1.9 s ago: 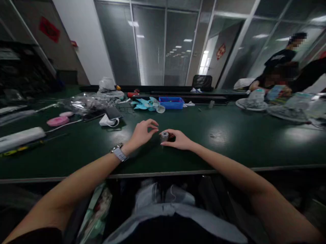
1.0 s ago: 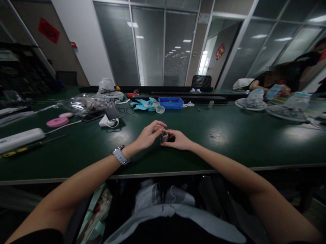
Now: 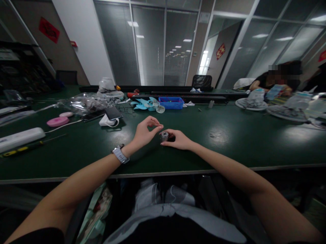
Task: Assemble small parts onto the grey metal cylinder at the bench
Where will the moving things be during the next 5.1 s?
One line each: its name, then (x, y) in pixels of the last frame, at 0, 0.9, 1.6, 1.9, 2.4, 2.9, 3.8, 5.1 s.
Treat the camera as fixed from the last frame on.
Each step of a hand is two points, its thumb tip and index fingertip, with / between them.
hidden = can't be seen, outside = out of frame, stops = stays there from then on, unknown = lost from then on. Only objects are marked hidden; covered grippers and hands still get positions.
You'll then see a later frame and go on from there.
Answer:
left hand: (162, 127)/(158, 124) (160, 129)/(157, 125) (165, 131)/(167, 128) (165, 131)/(164, 126) (166, 132)/(165, 127) (151, 126)/(148, 122) (164, 130)/(162, 124) (166, 132)/(162, 124)

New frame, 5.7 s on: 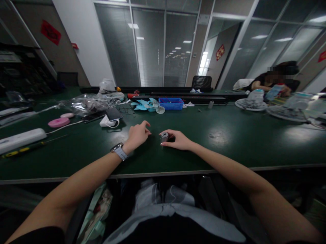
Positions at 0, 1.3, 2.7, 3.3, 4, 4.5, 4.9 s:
left hand: (150, 133)/(150, 127) (164, 132)/(164, 128) (168, 143)/(166, 130) (166, 142)/(165, 136) stops
right hand: (163, 145)/(159, 135) (162, 145)/(162, 138) (172, 131)/(169, 130) (172, 142)/(168, 135) (165, 133)/(163, 132) (165, 134)/(165, 128) (170, 130)/(172, 123)

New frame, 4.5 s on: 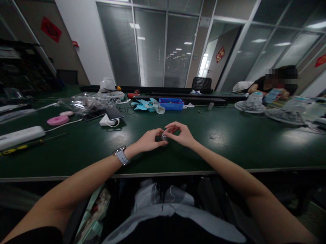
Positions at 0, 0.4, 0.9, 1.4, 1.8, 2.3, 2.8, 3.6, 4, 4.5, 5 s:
right hand: (166, 134)/(166, 128) (170, 130)/(172, 124) (176, 144)/(172, 137) (167, 133)/(168, 128) (166, 133)/(166, 130) (170, 126)/(171, 122) (170, 128)/(172, 122) (174, 142)/(169, 130) (172, 131)/(172, 118) (167, 135)/(164, 124) (167, 130)/(164, 122)

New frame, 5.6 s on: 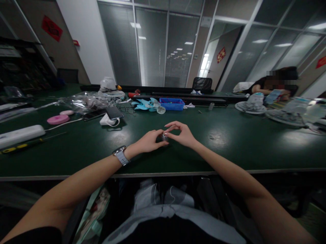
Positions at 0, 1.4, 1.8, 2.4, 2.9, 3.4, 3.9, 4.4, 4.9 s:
right hand: (165, 135)/(165, 127) (167, 135)/(166, 126) (170, 126)/(172, 119) (172, 132)/(172, 119) (175, 145)/(169, 126) (166, 135)/(167, 121) (167, 135)/(168, 122) (167, 134)/(168, 124) (179, 144)/(175, 137)

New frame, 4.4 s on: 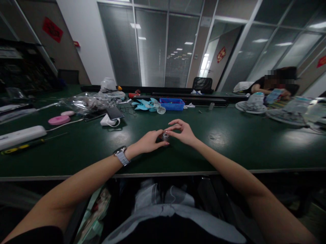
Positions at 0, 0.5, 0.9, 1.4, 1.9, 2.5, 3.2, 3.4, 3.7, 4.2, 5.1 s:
right hand: (167, 134)/(169, 124) (180, 144)/(175, 137) (179, 146)/(176, 143) (166, 135)/(164, 133) (166, 135)/(165, 132) (166, 137)/(163, 134) (166, 137)/(163, 134) (166, 136)/(164, 134) (169, 131)/(167, 130) (177, 147)/(172, 141) (166, 134)/(163, 133)

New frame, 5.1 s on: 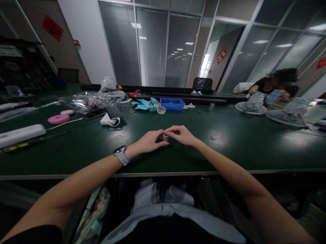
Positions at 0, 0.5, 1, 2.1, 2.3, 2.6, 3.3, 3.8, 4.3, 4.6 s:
right hand: (166, 134)/(163, 133) (171, 126)/(170, 135) (166, 134)/(165, 133) (176, 141)/(174, 141) (176, 141)/(172, 137) (176, 143)/(171, 136) (167, 130)/(166, 125) stops

